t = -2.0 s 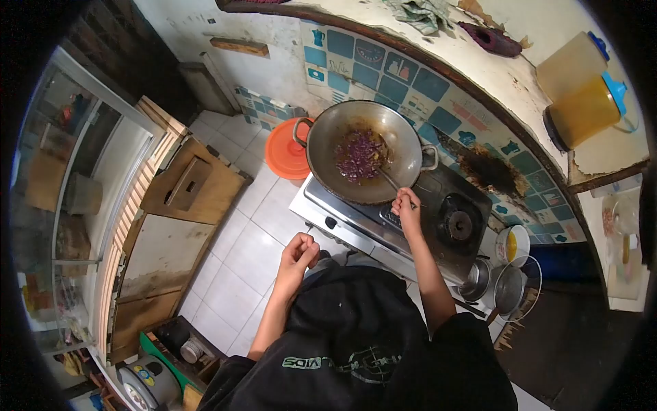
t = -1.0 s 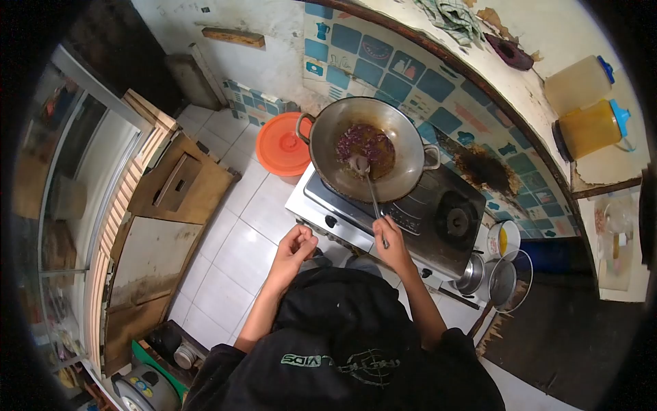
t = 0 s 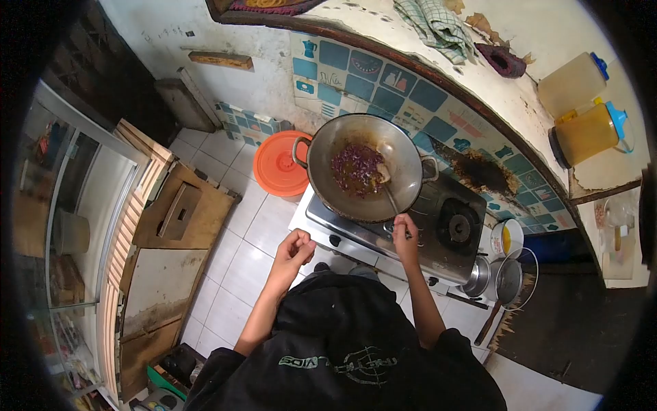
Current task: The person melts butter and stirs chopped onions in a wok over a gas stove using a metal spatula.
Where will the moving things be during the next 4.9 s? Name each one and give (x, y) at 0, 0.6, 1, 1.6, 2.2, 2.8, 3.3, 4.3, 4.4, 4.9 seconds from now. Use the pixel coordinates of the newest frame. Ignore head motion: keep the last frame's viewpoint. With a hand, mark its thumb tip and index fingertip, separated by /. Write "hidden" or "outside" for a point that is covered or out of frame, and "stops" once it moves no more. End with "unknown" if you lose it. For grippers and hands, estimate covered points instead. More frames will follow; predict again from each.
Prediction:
metal spatula: (390, 194) (359, 198) (351, 206) (386, 202) (409, 174) (402, 183) (385, 180) (407, 167) (395, 174) (370, 188)
right hand: (399, 218)/(395, 223) (371, 231)/(369, 236) (363, 246)/(361, 247) (390, 237)/(389, 234) (419, 193)/(418, 195) (424, 192)/(419, 189) (405, 192)/(403, 189) (429, 193)/(427, 187) (420, 197)/(418, 191) (397, 215)/(396, 207)

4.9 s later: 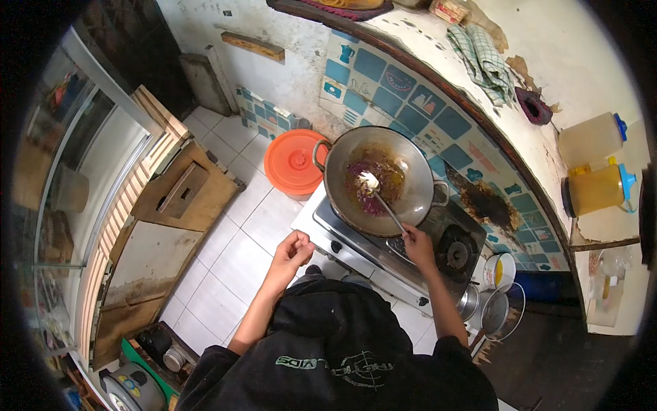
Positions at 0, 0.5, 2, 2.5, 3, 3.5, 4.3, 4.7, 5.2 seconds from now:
metal spatula: (382, 202) (380, 204) (390, 212) (378, 209) (380, 207) (415, 198) (384, 205) (375, 208) (369, 208)
right hand: (404, 233)/(404, 225) (403, 242)/(402, 230) (403, 237)/(404, 230) (397, 241)/(397, 231) (397, 242)/(397, 231) (423, 235)/(424, 223) (396, 233)/(396, 225) (389, 238)/(390, 229) (389, 243)/(388, 232)

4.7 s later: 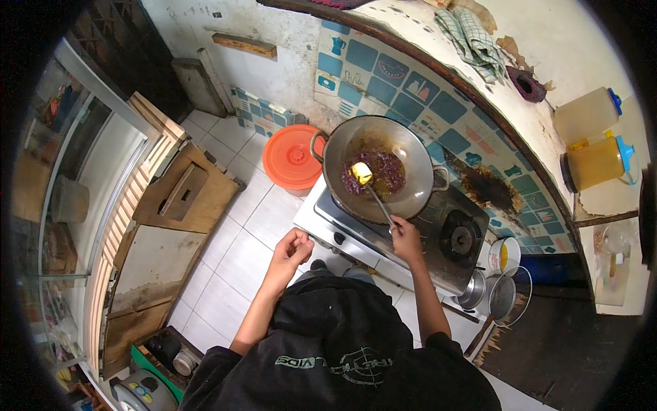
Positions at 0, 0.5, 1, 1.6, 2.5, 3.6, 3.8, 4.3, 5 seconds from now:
metal spatula: (376, 196) (370, 195) (394, 192) (410, 190) (376, 197) (381, 200) (382, 197) (381, 201) (392, 194)
right hand: (392, 225)/(392, 216) (392, 229)/(390, 218) (409, 226)/(410, 214) (420, 217)/(420, 209) (396, 226)/(394, 217) (400, 235)/(399, 222) (402, 235)/(400, 222) (401, 240)/(399, 226) (414, 227)/(412, 218)

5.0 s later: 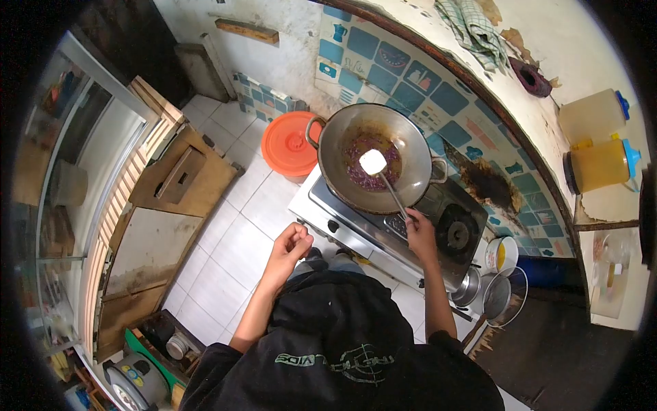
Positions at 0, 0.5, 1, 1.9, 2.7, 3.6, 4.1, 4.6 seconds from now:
metal spatula: (387, 183) (398, 179) (428, 165) (389, 189) (387, 191) (417, 177) (393, 186) (392, 183)
left hand: (312, 237)/(305, 241) (327, 236)/(321, 241) (350, 251)/(345, 256) (370, 238)/(364, 243) (376, 236)/(370, 240) (375, 241)/(370, 245) stops
right hand: (408, 219)/(406, 209) (418, 208)/(416, 200) (437, 198)/(436, 188) (409, 219)/(405, 210) (409, 224)/(406, 212) (427, 206)/(426, 197) (409, 211)/(406, 203) (411, 217)/(408, 207)

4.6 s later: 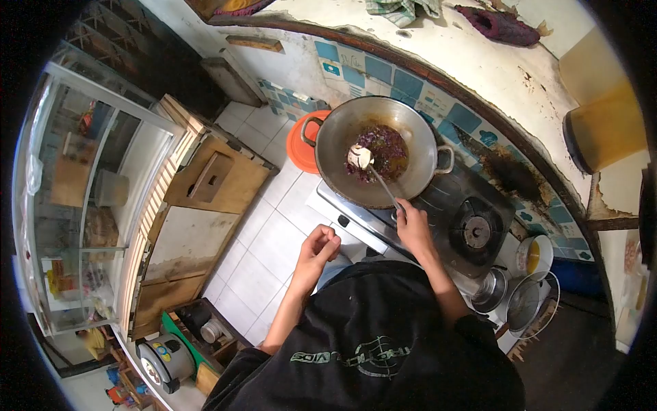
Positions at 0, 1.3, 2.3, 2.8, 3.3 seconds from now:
metal spatula: (377, 176) (407, 158) (393, 176) (407, 162) (410, 161)
right hand: (399, 210)/(398, 200) (426, 195)/(424, 183) (417, 193)/(413, 191) (431, 192)/(428, 182) (429, 187)/(428, 178)

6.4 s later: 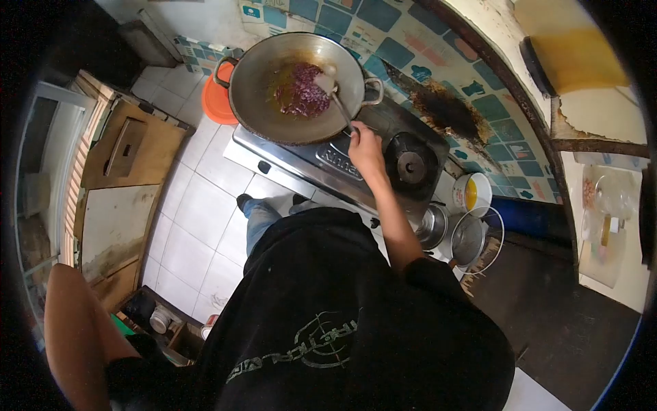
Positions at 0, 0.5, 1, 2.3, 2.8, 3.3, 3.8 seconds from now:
metal spatula: hidden hidden (314, 102) (299, 113) (296, 112) (317, 106) (329, 100)

